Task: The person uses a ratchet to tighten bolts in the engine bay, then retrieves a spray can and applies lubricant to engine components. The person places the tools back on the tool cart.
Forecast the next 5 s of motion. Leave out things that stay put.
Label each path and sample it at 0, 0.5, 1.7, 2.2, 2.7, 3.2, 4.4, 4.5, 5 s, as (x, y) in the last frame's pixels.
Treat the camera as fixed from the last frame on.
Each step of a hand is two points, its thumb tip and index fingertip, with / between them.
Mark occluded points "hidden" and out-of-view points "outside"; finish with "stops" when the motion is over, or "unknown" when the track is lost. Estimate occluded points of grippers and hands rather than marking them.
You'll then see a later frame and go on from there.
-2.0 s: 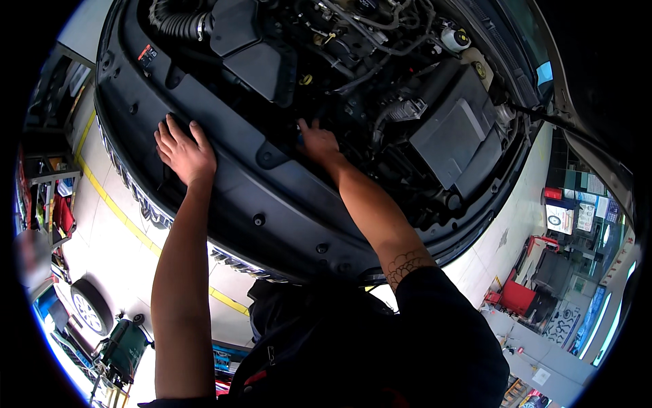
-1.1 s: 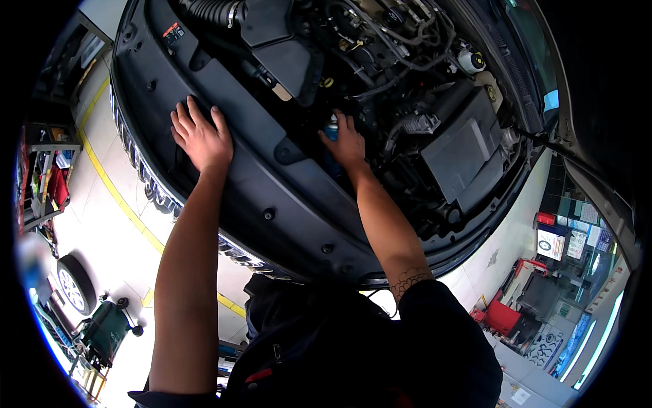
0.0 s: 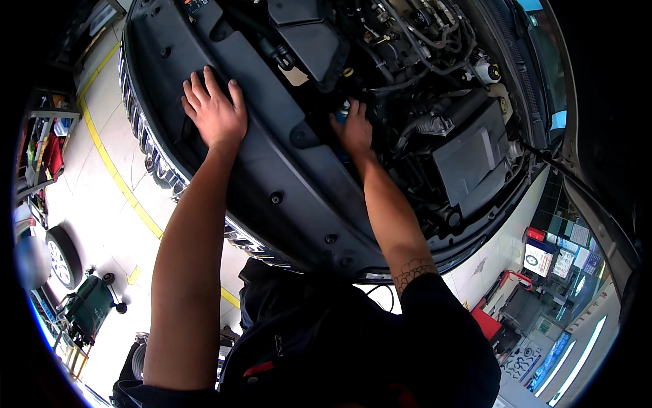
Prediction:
blue aerosol spray can: (343, 128) (341, 124) (345, 119) (348, 117) (347, 118) (354, 144) (346, 107) stops
right hand: (330, 118)/(347, 101) (329, 120)/(346, 102) (336, 113)/(356, 96) (337, 113)/(357, 97) (337, 113)/(356, 96) (345, 123)/(362, 104) (337, 100)/(357, 86) (337, 100)/(357, 86) (341, 98)/(363, 86)

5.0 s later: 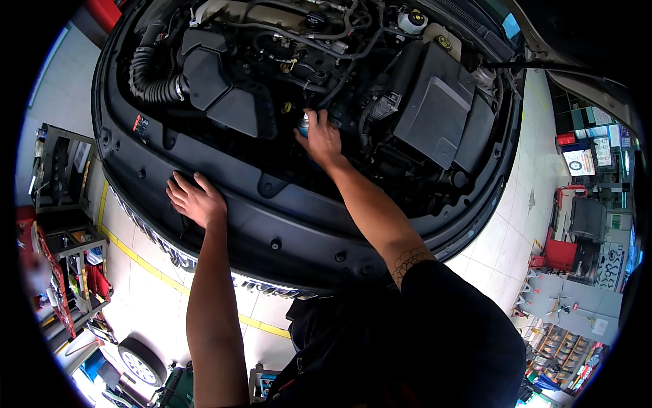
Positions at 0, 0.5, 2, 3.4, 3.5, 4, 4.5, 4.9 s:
blue aerosol spray can: (308, 136) (310, 140) (302, 149) (322, 151) (319, 153) (320, 147) (317, 150) (316, 151)
right hand: (297, 132)/(308, 110) (297, 132)/(309, 110) (291, 132)/(305, 112) (306, 150)/(312, 127) (306, 150)/(312, 127) (306, 151)/(312, 127) stops

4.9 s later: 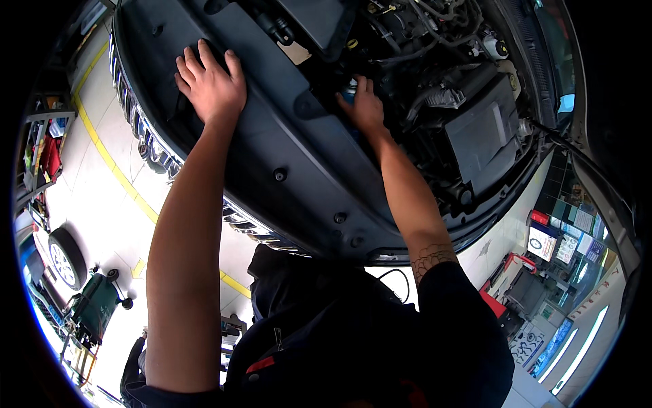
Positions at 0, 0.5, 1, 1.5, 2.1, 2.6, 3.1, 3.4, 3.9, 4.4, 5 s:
blue aerosol spray can: (350, 100) (349, 101) (342, 114) (335, 108) (339, 110) (351, 102) (356, 95) (351, 99) stops
right hand: (336, 97)/(353, 78) (334, 98)/(351, 80) (328, 108)/(341, 86) (325, 110)/(336, 88) (329, 110)/(339, 88) (340, 105)/(348, 82) (345, 93)/(359, 73) (342, 97)/(354, 77) (340, 98)/(353, 78) stops

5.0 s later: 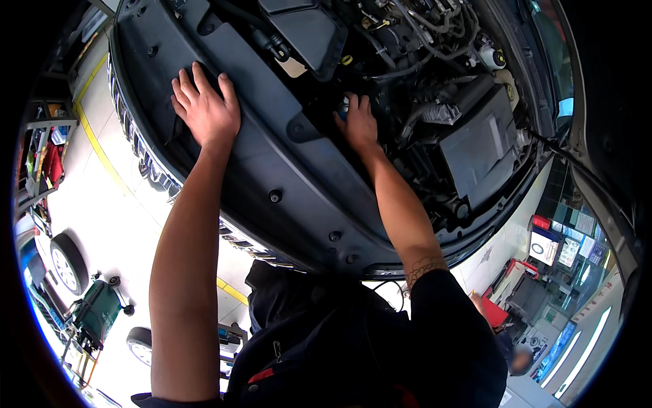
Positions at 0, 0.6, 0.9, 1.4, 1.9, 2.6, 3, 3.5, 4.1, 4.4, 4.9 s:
blue aerosol spray can: (345, 114) (330, 129) (331, 126) (491, 191) (313, 367) (239, 380) (231, 397) (194, 388) (119, 350) (81, 329) (48, 284)
thin red spray straw: hidden hidden hidden hidden (262, 361) (215, 388) (216, 394) (164, 381) hidden hidden hidden
left hand: (223, 75)/(193, 63) (219, 79)/(191, 67) (220, 78)/(192, 65) (213, 80)/(174, 70) (233, 311)/(214, 296) (254, 380)/(233, 382) (240, 399)/(223, 394) (201, 389)/(185, 386) (115, 355)/(112, 345) (84, 329)/(80, 326) (55, 324)/(53, 324)
right hand: (334, 117)/(345, 96) (324, 134)/(328, 110) (326, 132)/(331, 108) (539, 213)/(568, 167) (354, 379)/(359, 364) (222, 389)/(223, 384) (215, 395)/(218, 393) (171, 383)/(174, 381) (113, 341)/(113, 337) (81, 333)/(78, 326) (46, 283)/(48, 277)

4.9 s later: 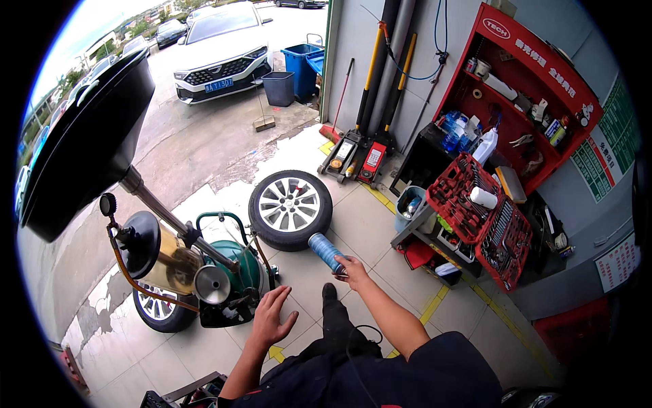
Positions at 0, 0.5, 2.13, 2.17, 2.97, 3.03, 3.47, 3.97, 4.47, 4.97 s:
blue aerosol spray can: (327, 253) (309, 134) hidden hidden hidden hidden hidden hidden hidden hidden
left hand: (295, 313)/(287, 288) (278, 291)/(272, 289) (389, 407)/(385, 407) (397, 404)/(392, 405) outside outside outside unknown
right hand: (335, 256)/(338, 259) (311, 133)/(309, 141) (311, 343)/(311, 338) (310, 348)/(310, 342) outside outside outside unknown

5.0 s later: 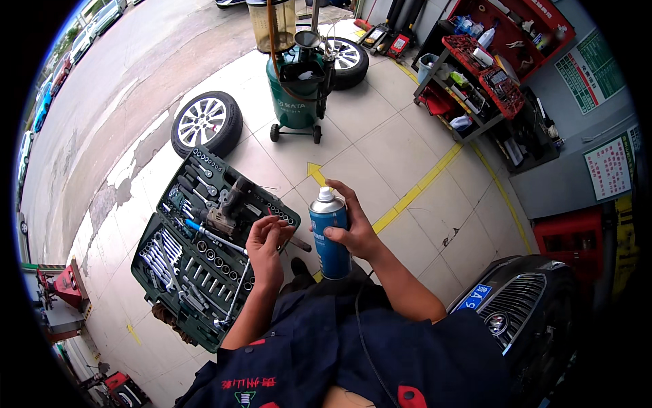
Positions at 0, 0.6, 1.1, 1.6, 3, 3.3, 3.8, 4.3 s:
blue aerosol spray can: (330, 235) (403, 197) (421, 138) (409, 82) (478, 62) (483, 51) (482, 39) (480, 36)
thin red spray straw: (282, 224) (369, 138) (388, 97) (393, 50) (470, 45) (476, 37) (476, 31) (474, 27)
left hand: (275, 225)/(275, 217) (354, 132)/(350, 125) (381, 95)/(378, 91) (385, 46)/(384, 45) (477, 52)/(477, 52) (482, 44)/(483, 45) (481, 36)/(480, 36) (480, 33)/(480, 33)
right hand: (326, 232)/(328, 182) (414, 176)/(389, 153) (427, 122)/(402, 109) (420, 72)/(401, 62) (483, 60)/(479, 57) (487, 49)/(487, 51) (484, 37)/(485, 40) (479, 34)/(483, 37)

